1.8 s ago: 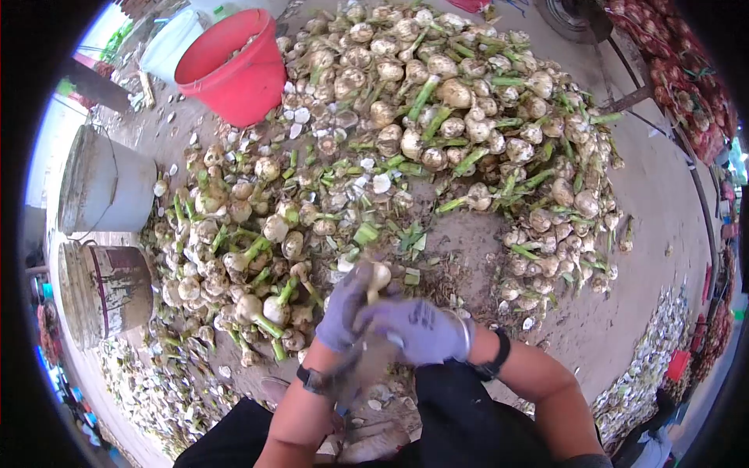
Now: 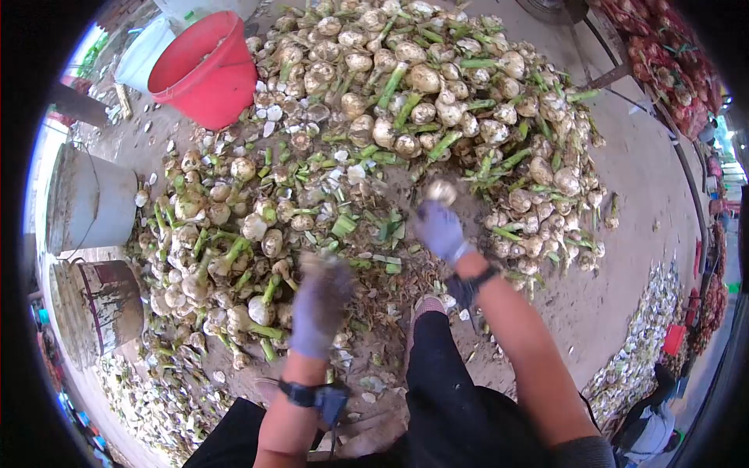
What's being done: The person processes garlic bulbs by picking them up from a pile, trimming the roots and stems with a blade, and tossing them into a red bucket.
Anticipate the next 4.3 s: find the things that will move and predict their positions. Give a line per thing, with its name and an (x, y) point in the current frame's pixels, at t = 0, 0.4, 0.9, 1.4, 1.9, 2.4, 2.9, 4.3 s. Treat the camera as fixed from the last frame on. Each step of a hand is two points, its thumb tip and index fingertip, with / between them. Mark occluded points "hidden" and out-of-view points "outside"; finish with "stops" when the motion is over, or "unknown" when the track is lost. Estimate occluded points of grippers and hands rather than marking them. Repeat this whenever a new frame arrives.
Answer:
broad-bladed knife: hidden (370, 312) (377, 325) (393, 261) (432, 219) (382, 304) (386, 249) hidden
garlic bulb: (440, 193) (360, 282) (366, 300) (331, 271) (228, 210) hidden hidden hidden
garlic bulb: hidden hidden hidden hidden (409, 199) (364, 281) (302, 268) hidden
left hand: (314, 271)/(324, 262) (370, 301)/(364, 269) (385, 334)/(363, 281) (363, 263)/(338, 243) (351, 244)/(361, 229) (354, 274)/(380, 262) (322, 271)/(305, 241) (345, 311)/(337, 283)
right hand: (416, 222)/(418, 208) (414, 311)/(412, 286) (409, 317)/(409, 292) (396, 295)/(401, 295) (410, 237)/(418, 224) (417, 300)/(413, 273) (402, 275)/(406, 275) (421, 274)/(426, 263)

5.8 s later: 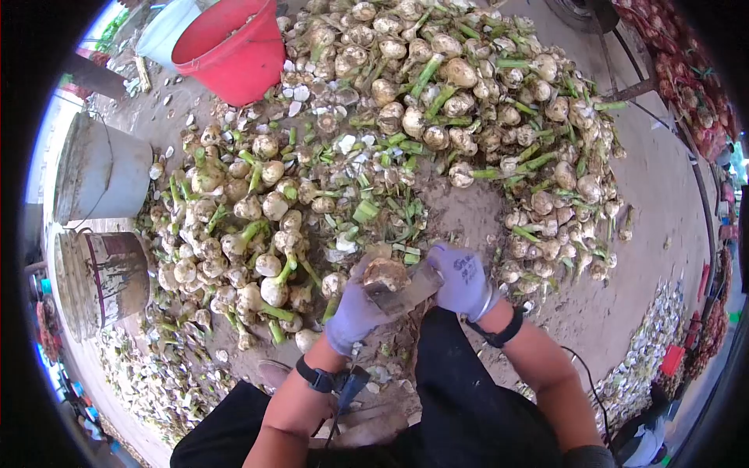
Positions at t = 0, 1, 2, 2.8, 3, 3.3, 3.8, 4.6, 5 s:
broad-bladed knife: (404, 292) (441, 166) (410, 260) (447, 263) (404, 303) (409, 299) (416, 186) (381, 300) (385, 282)
garlic bulb: (461, 174) hidden (340, 257) hidden hidden hidden hidden hidden hidden
garlic bulb: hidden hidden hidden (408, 260) (402, 269) (400, 279) (241, 245) hidden hidden
garlic bulb: (413, 122) (413, 122) (413, 122) (413, 122) (413, 122) (413, 122) (413, 122) (373, 267) (365, 272)
left hand: (397, 304)/(378, 257) (344, 245)/(345, 229) (351, 266)/(336, 233) (409, 276)/(403, 241) (379, 247)/(428, 256) (406, 289)/(406, 274) (233, 249)/(242, 227) (354, 249)/(389, 247) (383, 305)/(370, 252)
right hand: (434, 280)/(430, 262) (454, 199)/(464, 184) (420, 271)/(425, 266) (442, 282)/(442, 251) (447, 303)/(446, 270) (445, 290)/(443, 264) (435, 213)/(443, 191) (430, 291)/(423, 264) (413, 274)/(412, 261)

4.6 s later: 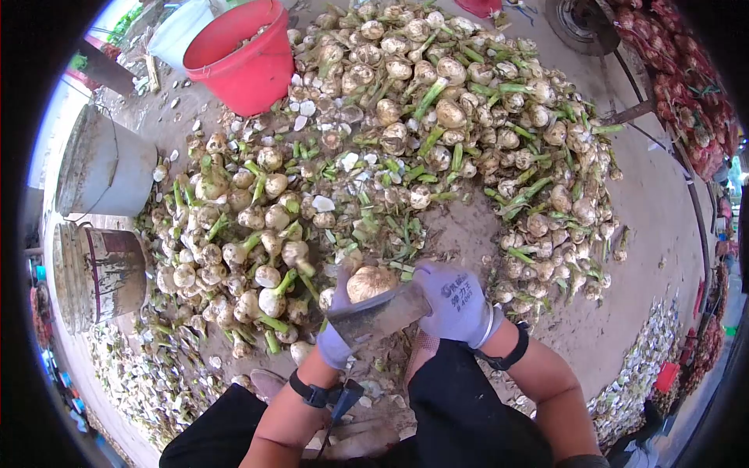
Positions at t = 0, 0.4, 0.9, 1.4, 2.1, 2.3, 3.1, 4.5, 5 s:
broad-bladed knife: (378, 316) (382, 298) (387, 253) (399, 190) (393, 295) (430, 243) (386, 206) (435, 203) (464, 215)
garlic bulb: (371, 283) (365, 288) (324, 256) hidden hidden hidden hidden hidden hidden
garlic bulb: (419, 197) (419, 197) (419, 197) (402, 230) (378, 277) (374, 300) hidden hidden hidden
small garlic bulb: hidden hidden hidden hidden (458, 212) (458, 212) (381, 246) hidden hidden
garlic bulb: hidden hidden hidden hidden hidden hidden hidden (414, 244) (419, 270)
left hand: (353, 265)/(387, 265) (380, 321)/(368, 269) (352, 260)/(334, 242) (345, 256)/(345, 241) (377, 289)/(390, 269) (393, 322)/(379, 270) (354, 229)/(373, 224) (391, 245)/(383, 222) (408, 295)/(393, 255)
right hand: (425, 309)/(420, 282) (410, 291)/(409, 279) (388, 289)/(393, 295) (412, 220)/(425, 209) (420, 289)/(421, 269) (435, 265)/(443, 261) (421, 216)/(431, 196) (426, 221)/(439, 220) (452, 261)/(445, 256)

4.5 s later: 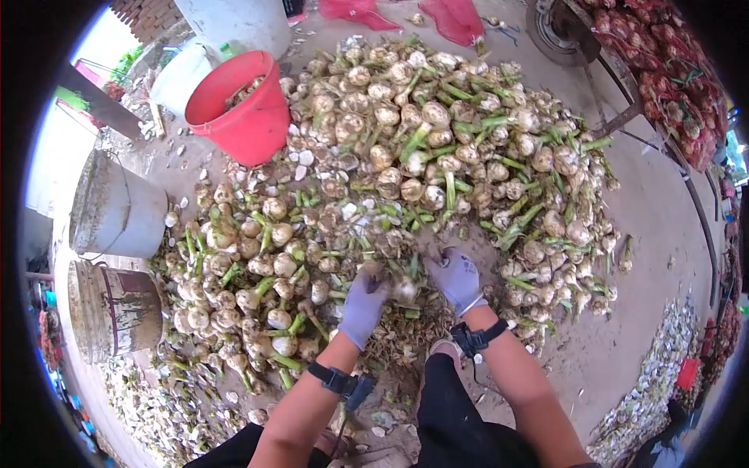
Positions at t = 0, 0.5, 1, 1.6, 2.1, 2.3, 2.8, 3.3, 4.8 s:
broad-bladed knife: (431, 243) (456, 254) (412, 320) (455, 292) (487, 269) (487, 277) (398, 342) (388, 369) (384, 284)
garlic bulb: (404, 289) (401, 316) (395, 351) (281, 296) (246, 305) (259, 281) stops
garlic bulb: hidden hidden hidden hidden hidden hidden (384, 316) (386, 336) (232, 253)
left hand: (391, 286)/(383, 264) (410, 331)/(393, 295) (412, 369)/(398, 329) (319, 285)/(320, 273) (287, 300)/(291, 293) (357, 308)/(375, 305) (386, 319)/(394, 304) (373, 334)/(405, 326) (363, 277)/(372, 266)
right hand: (422, 261)/(436, 258) (448, 298)/(441, 293) (442, 332)/(448, 317) (481, 306)/(490, 307) (487, 299)/(499, 293) (495, 308)/(509, 294) (437, 349)/(437, 322) (429, 358)/(427, 335) (387, 302)/(392, 281)

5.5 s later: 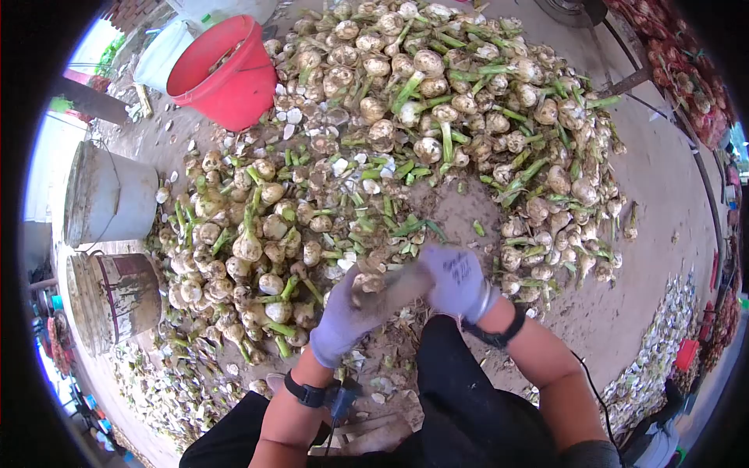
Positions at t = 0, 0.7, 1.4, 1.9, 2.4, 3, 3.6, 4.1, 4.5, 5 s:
broad-bladed knife: (392, 292) (346, 120) (378, 296) (431, 232) (396, 246) (382, 221) (368, 305) (364, 273) (361, 249) (430, 153)
garlic bulb: (383, 135) (379, 190) (375, 262) (386, 331) (322, 255) hidden hidden hidden hidden hidden
garlic bulb: hidden hidden hidden hidden hidden (381, 192) (360, 275) (321, 253) (312, 255) hidden
left hand: (391, 307)/(383, 266) (244, 236)/(268, 217) (381, 296)/(386, 250) (390, 367)/(396, 301) (358, 251)/(346, 231) (372, 239)/(368, 221) (337, 257)/(390, 262) (344, 265)/(315, 227) (320, 269)/(313, 239) (340, 236)/(352, 228)
right hand: (423, 288)/(420, 260) (370, 136)/(382, 126) (419, 293)/(416, 264) (441, 263)/(448, 255) (393, 269)/(396, 275) (400, 236)/(412, 212) (412, 294)/(405, 269) (422, 253)/(435, 253) (377, 263)/(383, 263) (425, 186)/(441, 184)

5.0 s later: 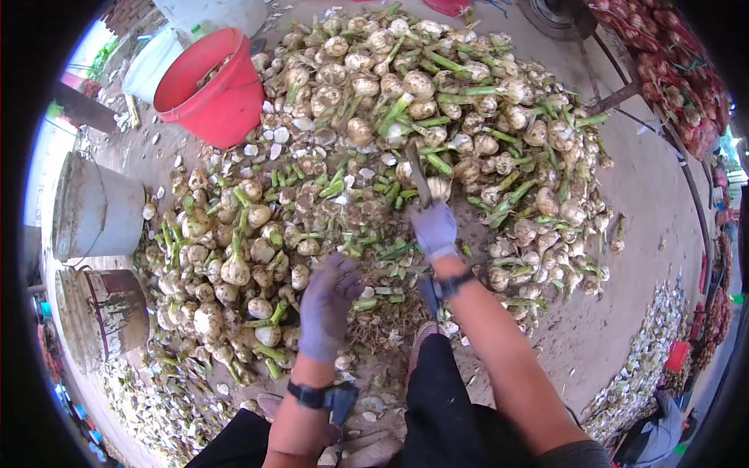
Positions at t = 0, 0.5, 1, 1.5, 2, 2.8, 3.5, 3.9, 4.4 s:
broad-bladed knife: (418, 175) (360, 327) (404, 266) (345, 187) (369, 184) (401, 181) (364, 216) (359, 257) (371, 328)
garlic bulb: (437, 188) (356, 295) (339, 282) (237, 249) hidden hidden hidden hidden hidden
garlic bulb: hidden hidden hidden hidden (297, 193) (319, 203) hidden hidden hidden
garlic bulb: hidden (411, 176) (411, 176) (411, 176) (411, 176) (411, 176) (390, 215) (331, 310) (351, 310)
left hand: (329, 265)/(340, 255) (325, 279)/(362, 274) (368, 299)/(332, 261) (270, 254)/(265, 239) (276, 163)/(257, 152) (331, 217)/(326, 173) (189, 238)/(173, 210) (352, 334)/(316, 282) (364, 339)/(351, 295)
right hand: (412, 209)/(429, 206) (403, 327)/(400, 296) (407, 289)/(413, 284) (367, 201)/(381, 191) (395, 248)/(408, 251) (414, 211)/(426, 200) (389, 223)/(403, 203) (356, 313)/(357, 291) (401, 316)/(397, 300)

